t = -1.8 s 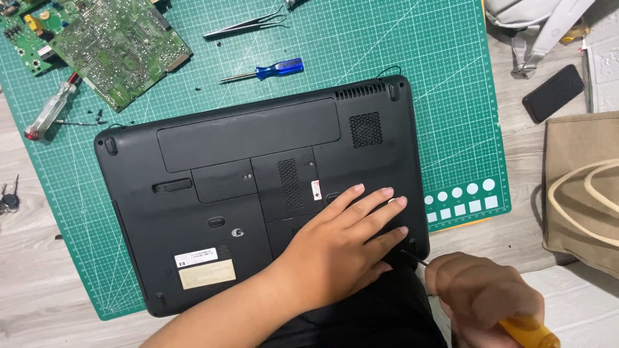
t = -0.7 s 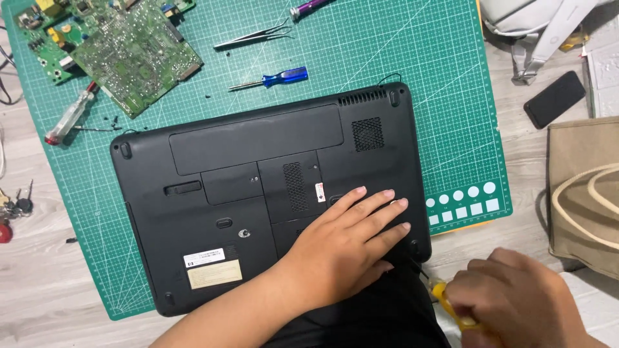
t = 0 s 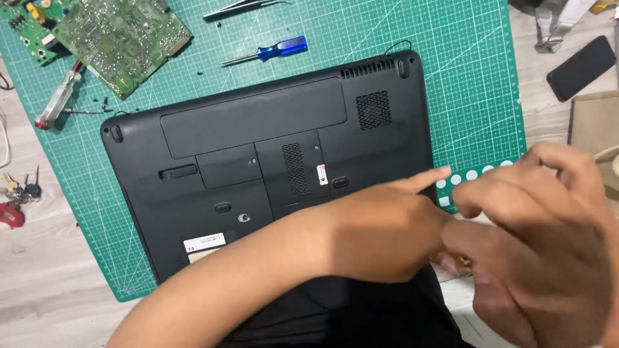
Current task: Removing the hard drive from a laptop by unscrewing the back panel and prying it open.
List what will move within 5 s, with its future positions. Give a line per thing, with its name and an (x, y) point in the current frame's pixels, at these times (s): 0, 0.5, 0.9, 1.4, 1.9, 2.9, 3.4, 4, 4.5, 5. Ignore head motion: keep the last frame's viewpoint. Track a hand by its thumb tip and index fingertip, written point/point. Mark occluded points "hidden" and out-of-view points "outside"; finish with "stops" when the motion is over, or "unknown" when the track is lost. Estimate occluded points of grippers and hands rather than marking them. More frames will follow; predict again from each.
yellow-handled screwdriver: (461, 259) (466, 270) (465, 279) (481, 281) (481, 284) (477, 293) (478, 300) (477, 293) (484, 283) (488, 274)
left hand: (420, 257)/(438, 267) (441, 279)/(461, 258) (420, 256)/(465, 272) (443, 289)/(491, 280) (461, 304)/(488, 287) (435, 285)/(488, 301) (452, 294)/(498, 303) (447, 296)/(486, 300) (459, 305)/(492, 295) (459, 296)/(479, 280)
right hand: (471, 262)/(452, 249) (468, 307)/(500, 271) (481, 310)/(459, 288) (501, 312)/(498, 291) (524, 322)/(503, 305) (513, 344)/(483, 303) (502, 336)/(482, 312) (509, 333)/(502, 318) (503, 316)/(515, 298) (516, 306)/(517, 306)

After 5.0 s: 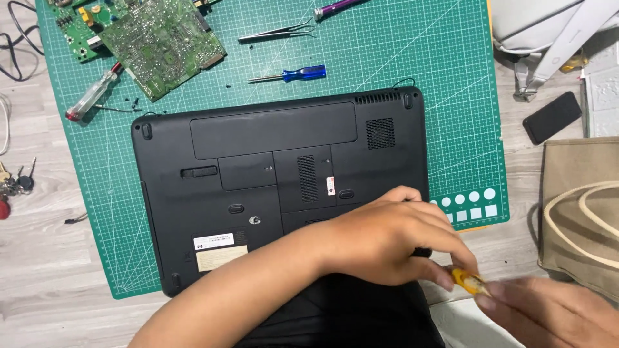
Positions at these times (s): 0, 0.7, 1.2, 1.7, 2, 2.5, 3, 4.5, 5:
yellow-handled screwdriver: (466, 280) (465, 286) (465, 284) (459, 288) (459, 294) (459, 285) (467, 286) (463, 298) (459, 287)
left hand: (445, 292)/(462, 277) (441, 284)/(460, 283) (444, 293)/(469, 283) (443, 308)/(454, 282) (439, 309)/(441, 286) (437, 289)/(456, 288) (437, 283)/(467, 281) (434, 304)/(449, 288) (435, 293)/(458, 280)
right hand: (489, 314)/(490, 314) (492, 340)/(474, 306) (484, 327)/(479, 303) (483, 335)/(484, 308) (491, 344)/(480, 305) (499, 332)/(482, 301) (498, 327)/(494, 314) (502, 326)/(508, 323) (491, 338)/(486, 330)

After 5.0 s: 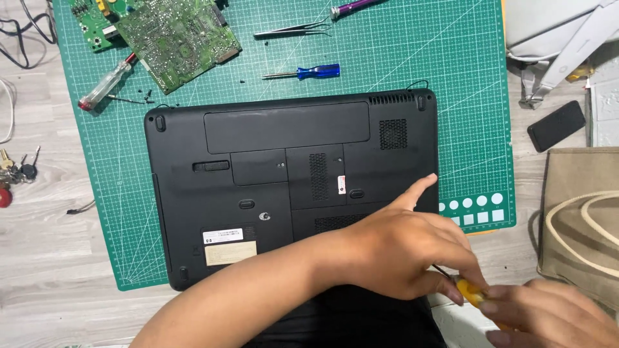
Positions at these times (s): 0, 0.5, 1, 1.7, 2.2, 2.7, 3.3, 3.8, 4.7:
left hand: (447, 296)/(472, 284) (453, 298)/(475, 289) (454, 307)/(468, 289) (451, 299)/(470, 287) (450, 292)/(476, 287) (456, 301)/(479, 285) (450, 298)/(466, 284) (443, 297)/(462, 286) (455, 299)/(476, 281)
right hand: (496, 341)/(491, 334) (487, 334)/(474, 319) (500, 340)/(494, 329) (489, 332)/(493, 314) (488, 337)/(486, 318) (501, 339)/(492, 319) (490, 334)/(488, 316) (483, 333)/(468, 311) (480, 341)/(467, 321)

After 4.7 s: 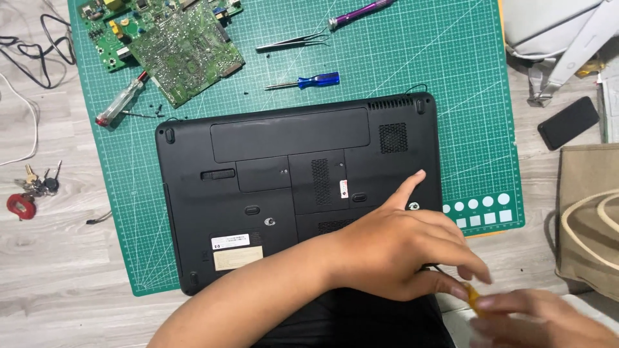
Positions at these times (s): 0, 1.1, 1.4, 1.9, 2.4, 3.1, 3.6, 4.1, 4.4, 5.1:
yellow-handled screwdriver: (472, 297) (464, 296) (477, 284) (478, 285) (477, 290) (474, 282) (467, 285) (499, 309) (496, 306) (512, 286)
left hand: (454, 297)/(474, 279) (449, 300)/(465, 285) (471, 309)/(463, 273) (449, 279)/(475, 275) (458, 304)/(483, 278) (456, 299)/(475, 276) (444, 313)/(459, 274) (397, 273)/(426, 239) (411, 271)/(434, 231) (435, 253)/(439, 241)
right hand: (492, 346)/(478, 325) (495, 332)/(486, 307) (499, 311)/(502, 307) (497, 335)/(501, 306) (509, 324)/(489, 294) (497, 325)/(496, 302) (493, 323)/(483, 302) (546, 340)/(544, 316) (533, 332)/(548, 315) (579, 296)/(588, 296)

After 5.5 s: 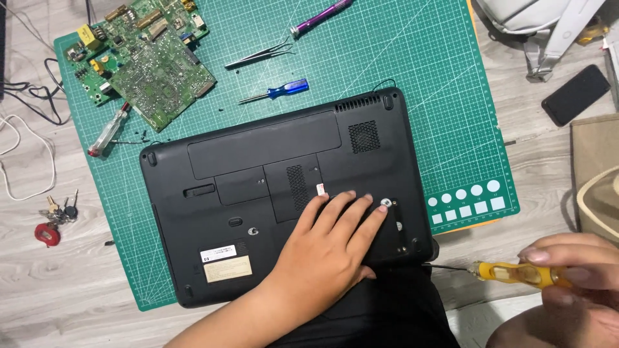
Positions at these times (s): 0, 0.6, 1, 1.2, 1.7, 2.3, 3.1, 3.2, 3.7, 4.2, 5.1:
yellow-handled screwdriver: (504, 273) (521, 235) (492, 184) (485, 183) (477, 181) (477, 183) (441, 157) (432, 144) (420, 143) (404, 142) (404, 142)
black hard drive cover panel: (337, 240) (319, 235) (218, 212) (241, 204) (285, 225) (116, 280) (164, 227) stops
small blue screwdriver: (277, 93) (277, 93) (277, 93) (277, 93) (277, 93) (277, 93) (277, 93) (277, 93) (284, 104) (357, 158) (349, 224)
left hand: (372, 273)/(381, 205) (327, 285)/(324, 177) (170, 217)/(240, 122) (193, 180)/(248, 118) (275, 199)/(291, 166) (61, 260)/(38, 224) (141, 208)/(118, 194) (153, 221)/(135, 209) (298, 291)/(282, 249) (317, 301)/(298, 238) (331, 250)/(306, 182)
right hand: (553, 277)/(573, 266) (586, 200)/(590, 181) (521, 131)/(518, 124) (505, 130)/(504, 122) (498, 130)/(494, 123) (496, 134)/(492, 128) (435, 132)/(437, 111) (428, 129)/(428, 104) (306, 116)/(309, 89) (380, 178)/(381, 160) (364, 232)/(375, 212)

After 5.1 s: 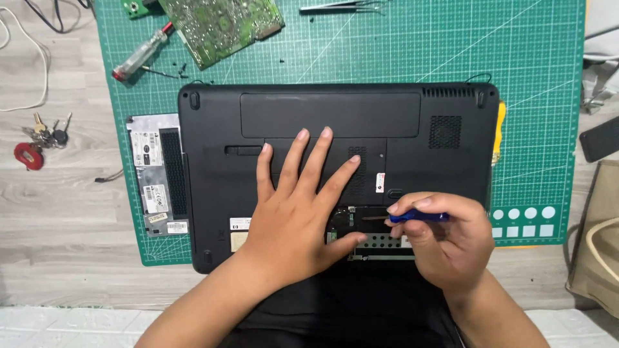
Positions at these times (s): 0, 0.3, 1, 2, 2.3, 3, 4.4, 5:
small blue screwdriver: (406, 217) (411, 213) (384, 219) (367, 221) (367, 215) hidden hidden hidden
left hand: (359, 237)/(353, 158) (348, 233)/(354, 162) (300, 212)/(299, 224) (316, 209)/(311, 222) (318, 208)/(313, 222) (339, 224)/(365, 201) (347, 221)/(347, 228) (341, 218)/(354, 220)
right hand: (408, 226)/(427, 206) (417, 221)/(436, 201) (381, 226)/(397, 218) (375, 235)/(380, 232) (378, 227)/(384, 227) (392, 237)/(389, 246) (372, 274)/(343, 252) (375, 267)/(351, 252)

